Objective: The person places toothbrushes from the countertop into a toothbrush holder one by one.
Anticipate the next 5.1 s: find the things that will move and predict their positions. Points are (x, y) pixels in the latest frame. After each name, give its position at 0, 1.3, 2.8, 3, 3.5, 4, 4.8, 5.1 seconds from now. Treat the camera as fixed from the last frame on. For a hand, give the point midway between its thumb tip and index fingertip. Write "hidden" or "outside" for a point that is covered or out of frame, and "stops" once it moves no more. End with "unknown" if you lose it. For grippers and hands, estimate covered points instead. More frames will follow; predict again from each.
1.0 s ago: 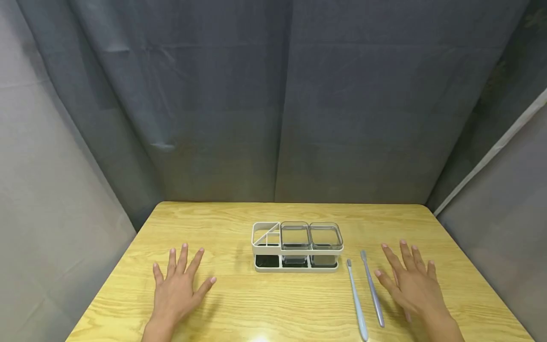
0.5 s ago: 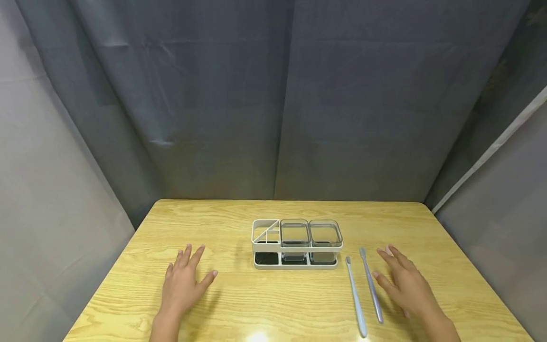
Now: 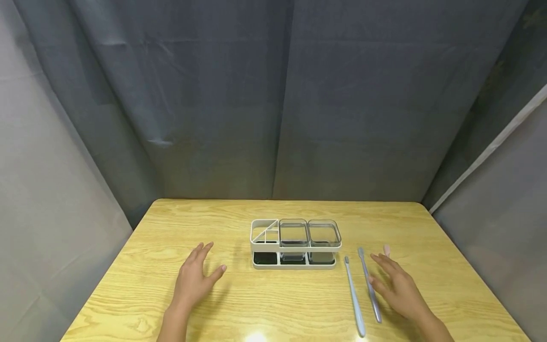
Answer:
lavender toothbrush: (370, 285) (370, 285) (370, 285) (369, 284) (370, 283) (370, 281) (369, 268) (366, 262)
left hand: (229, 252) (253, 241) (263, 230) stops
right hand: (376, 264) (376, 265) (371, 272) (370, 270) (371, 275) (373, 271) (371, 258) (370, 253)

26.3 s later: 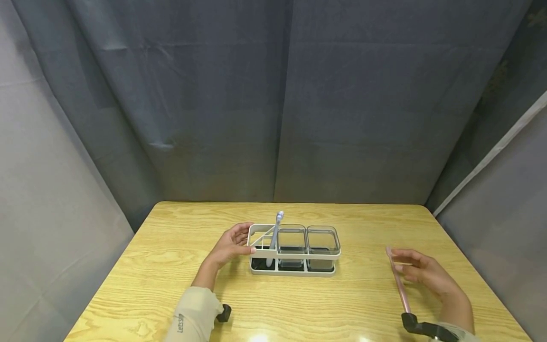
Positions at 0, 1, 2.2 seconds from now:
pink toothbrush: (399, 283) (400, 282) (380, 280)
right hand: (399, 257) (403, 267) (380, 266)

